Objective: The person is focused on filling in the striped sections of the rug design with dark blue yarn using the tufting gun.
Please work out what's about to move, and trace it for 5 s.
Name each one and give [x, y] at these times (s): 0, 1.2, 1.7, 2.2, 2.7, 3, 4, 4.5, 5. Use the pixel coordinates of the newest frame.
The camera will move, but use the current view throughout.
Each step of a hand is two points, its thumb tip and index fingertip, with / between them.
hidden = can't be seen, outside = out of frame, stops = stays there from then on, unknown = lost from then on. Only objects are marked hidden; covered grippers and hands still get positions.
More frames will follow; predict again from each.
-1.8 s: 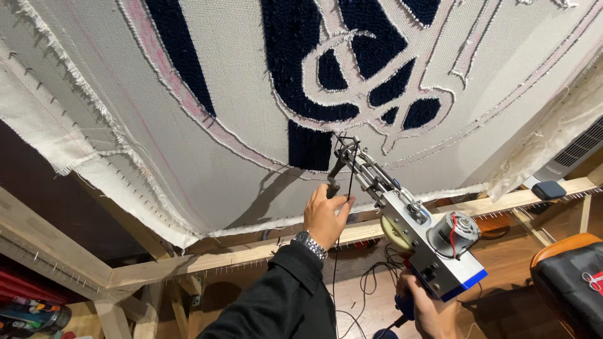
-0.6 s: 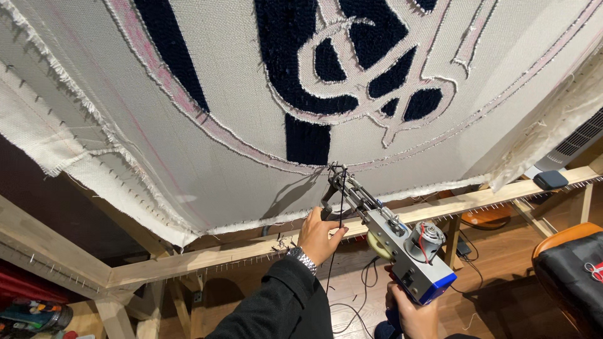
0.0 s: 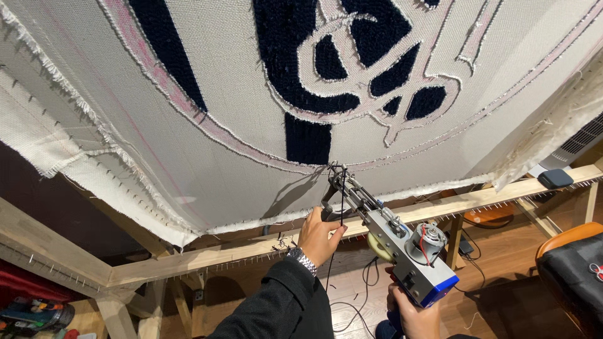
silver and blue tufting gun: [401, 245] [378, 221] [370, 228] [376, 222] [379, 220] [371, 216] [388, 209] [392, 201] [393, 195]
dark blue yarn strand: [334, 252] [312, 225] stops
left hand: [344, 234]/[342, 232] [323, 208]/[317, 210] [304, 185]/[296, 196] [304, 183]/[294, 186] [303, 182]/[294, 187] [301, 180]/[294, 185] [305, 178]/[295, 181] [301, 169]/[295, 174] [301, 162]/[295, 168]
right hand: [393, 290]/[394, 279] [371, 260]/[378, 250] [361, 270]/[364, 271] [367, 263]/[372, 264] [370, 265]/[374, 265] [368, 260]/[378, 243] [381, 256]/[389, 249] [384, 251]/[389, 252] [385, 246]/[393, 236]

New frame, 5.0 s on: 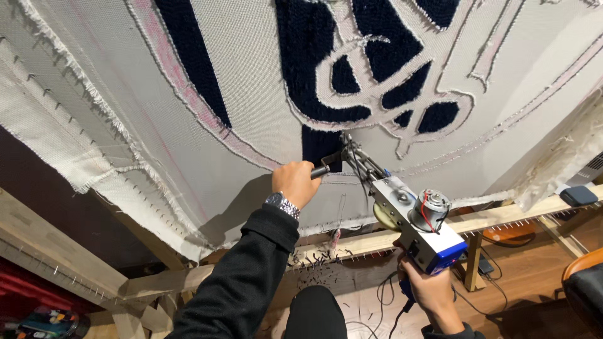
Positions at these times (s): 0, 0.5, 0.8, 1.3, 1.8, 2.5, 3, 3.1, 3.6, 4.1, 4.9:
silver and blue tufting gun: [412, 214] [414, 209] [419, 207] [438, 228] [480, 261] [478, 267] [449, 244] [446, 239] [439, 231] [416, 209] [422, 201]
dark blue yarn strand: [364, 202] [364, 202] [364, 202] [364, 202] [383, 247] [373, 253] [361, 243] [358, 242] [354, 240] [343, 228] [344, 224]
left hand: [318, 180]/[311, 185] [318, 174]/[310, 180] [317, 171]/[311, 174] [363, 208]/[366, 198] [393, 225]/[396, 231] [388, 243]/[378, 243] [378, 233]/[372, 230] [376, 232]/[369, 228] [372, 225]/[366, 223] [359, 194]/[351, 191] [360, 185]/[347, 180]
right hand: [405, 266]/[412, 256] [405, 261]/[411, 241] [407, 259]/[414, 242] [431, 284]/[431, 282] [454, 318]/[464, 333] [459, 332]/[447, 297] [442, 307]/[432, 279] [438, 301]/[429, 276] [431, 293]/[427, 271] [413, 263]/[423, 256] [418, 256]/[422, 238]

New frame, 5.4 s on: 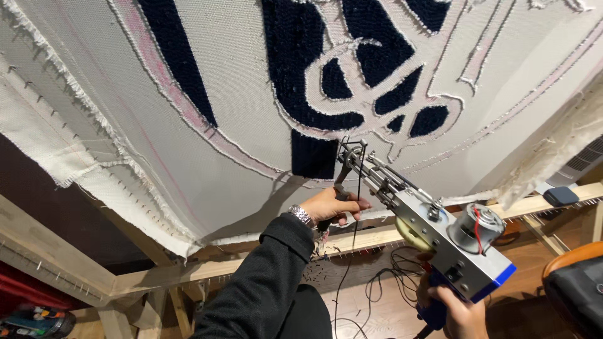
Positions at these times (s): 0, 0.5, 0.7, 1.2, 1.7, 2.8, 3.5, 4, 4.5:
silver and blue tufting gun: [435, 231] [465, 253] [452, 256] [469, 274] [464, 274] [462, 281] [465, 279] [466, 281] [464, 286]
dark blue yarn strand: [354, 237] [378, 266] [370, 271] [385, 300] stops
left hand: [361, 213]/[369, 212] [378, 227]/[375, 229] [375, 234]/[374, 226] [345, 160]/[336, 169] [347, 168]/[329, 172] [333, 158]/[332, 172] [347, 213]/[358, 215] [353, 219]/[363, 209] [351, 223]/[359, 213]
right hand: [430, 293]/[425, 274] [451, 316]/[439, 282] [443, 318]/[440, 310] [455, 334]/[445, 306] outside/[442, 308] outside/[442, 319] outside/[448, 331] outside/[456, 337] outside

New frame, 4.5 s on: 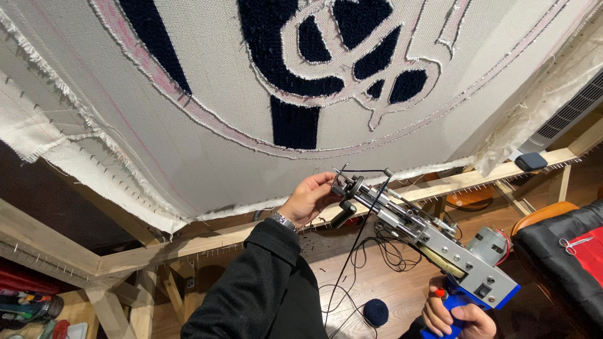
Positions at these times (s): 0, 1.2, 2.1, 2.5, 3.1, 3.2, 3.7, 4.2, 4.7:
silver and blue tufting gun: [439, 243] [440, 249] [402, 239] [392, 242] [394, 245] [396, 246] [401, 261] [430, 259] [466, 236]
dark blue yarn strand: [353, 245] [353, 245] [353, 245] [339, 324] [376, 293] [379, 294] [387, 299] [392, 304] [328, 271]
left hand: [333, 191]/[341, 182] [368, 246]/[360, 255] [363, 264]/[360, 260] [365, 268]/[366, 265] [379, 284]/[376, 276] [380, 285]/[377, 275] [385, 291]/[381, 282] [392, 296]/[386, 281] [397, 286]/[376, 285]
right hand: [458, 315]/[431, 295] [466, 313]/[439, 299] [383, 253]/[388, 220] [356, 245]/[353, 241] [368, 251]/[361, 241] [368, 249]/[363, 249] [369, 252]/[362, 253] [359, 266]/[356, 270] [337, 263]/[351, 269]

